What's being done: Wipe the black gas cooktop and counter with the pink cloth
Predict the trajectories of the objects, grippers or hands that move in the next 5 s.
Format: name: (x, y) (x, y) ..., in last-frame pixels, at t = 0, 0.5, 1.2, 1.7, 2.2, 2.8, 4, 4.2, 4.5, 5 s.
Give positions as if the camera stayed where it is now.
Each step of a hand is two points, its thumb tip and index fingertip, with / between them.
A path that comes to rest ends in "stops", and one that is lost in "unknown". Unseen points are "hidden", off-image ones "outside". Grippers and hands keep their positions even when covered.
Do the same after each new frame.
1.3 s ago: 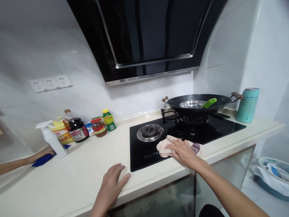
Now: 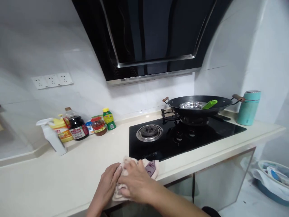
pink cloth with purple patch: (135, 175) (190, 154) (189, 155) (140, 178) (161, 176) (150, 188) (81, 191) (62, 187) (88, 168) (92, 196)
left hand: (120, 169)/(122, 166) (122, 168)/(124, 167) (123, 170)/(124, 167) (130, 178)/(129, 160) (173, 195)/(171, 166) (154, 198)/(153, 178) (92, 180)/(89, 169) (82, 172)/(77, 167) (103, 156)/(94, 154) (101, 194)/(99, 176)
right hand: (118, 193)/(119, 185) (187, 159)/(182, 157) (185, 160)/(182, 158) (129, 175)/(124, 168) (173, 150)/(170, 152) (174, 153)/(171, 153) (160, 157)/(158, 157) (153, 160)/(150, 156) (153, 159)/(151, 156) (153, 162)/(151, 157)

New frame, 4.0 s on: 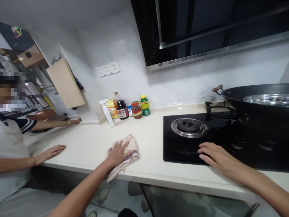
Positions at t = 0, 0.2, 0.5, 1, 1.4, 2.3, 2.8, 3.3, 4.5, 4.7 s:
pink cloth with purple patch: (123, 156) (112, 148) (128, 141) (131, 163) (127, 137) (154, 129) (136, 158) (144, 128) (165, 129) (164, 121)
left hand: (131, 151)/(128, 142) (124, 143)/(121, 138) (139, 135)/(132, 131) (137, 165)/(136, 150) (136, 132)/(130, 128) (162, 127)/(158, 124) (143, 158)/(142, 145) (153, 123)/(147, 121) (171, 125)/(168, 122) (171, 117)/(168, 115)
right hand: (200, 157)/(197, 155) (191, 156)/(187, 151) (191, 155)/(187, 151) (189, 158)/(187, 152) (187, 158)/(183, 149) (188, 156)/(183, 148) (188, 158)/(183, 149) (188, 157)/(183, 149) (188, 153)/(188, 153) (186, 154)/(187, 151)

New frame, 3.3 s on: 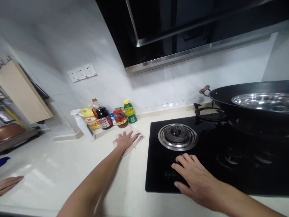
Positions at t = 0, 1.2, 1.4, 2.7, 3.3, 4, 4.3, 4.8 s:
pink cloth with purple patch: (129, 140) (152, 140) (152, 129) (227, 131) (204, 144) (161, 152) (155, 136) (161, 122)
left hand: (138, 135)/(132, 131) (158, 136)/(155, 131) (159, 125)/(156, 122) (253, 140)/(244, 130) (218, 151)/(213, 139) (166, 155)/(167, 143) (159, 134)/(159, 129) (165, 122)/(163, 118)
right hand: (177, 183)/(171, 171) (177, 178)/(177, 177) (174, 180)/(175, 174) (170, 179)/(167, 165) (191, 174)/(197, 183) (185, 175)/(191, 186) (177, 181)/(187, 190) (169, 182)/(181, 183)

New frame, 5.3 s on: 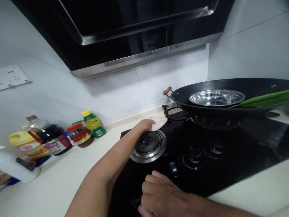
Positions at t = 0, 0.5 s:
pink cloth with purple patch: (149, 133) (172, 134)
right hand: (139, 213)/(151, 212) (144, 208)/(156, 210)

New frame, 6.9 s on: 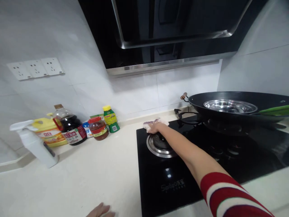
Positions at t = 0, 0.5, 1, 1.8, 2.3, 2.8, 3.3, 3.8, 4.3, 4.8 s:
pink cloth with purple patch: hidden (140, 137) (147, 163) (167, 180) (194, 172) (169, 188) (179, 189) (185, 139) (178, 189) (215, 186)

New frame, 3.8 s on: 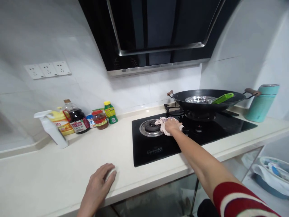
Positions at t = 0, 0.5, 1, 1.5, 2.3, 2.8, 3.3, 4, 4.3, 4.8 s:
pink cloth with purple patch: (168, 125) (157, 151) (179, 148) (220, 143) (191, 134) (218, 140) (203, 124) (178, 125) (166, 136) (183, 144)
right hand: (163, 126)/(166, 122) (147, 155)/(148, 144) (173, 151)/(170, 141) (214, 137)/(213, 132) (180, 132)/(182, 122) (217, 140)/(210, 134) (196, 123)/(196, 120) (175, 126)/(174, 125) (161, 144)/(156, 140) (181, 150)/(175, 146)

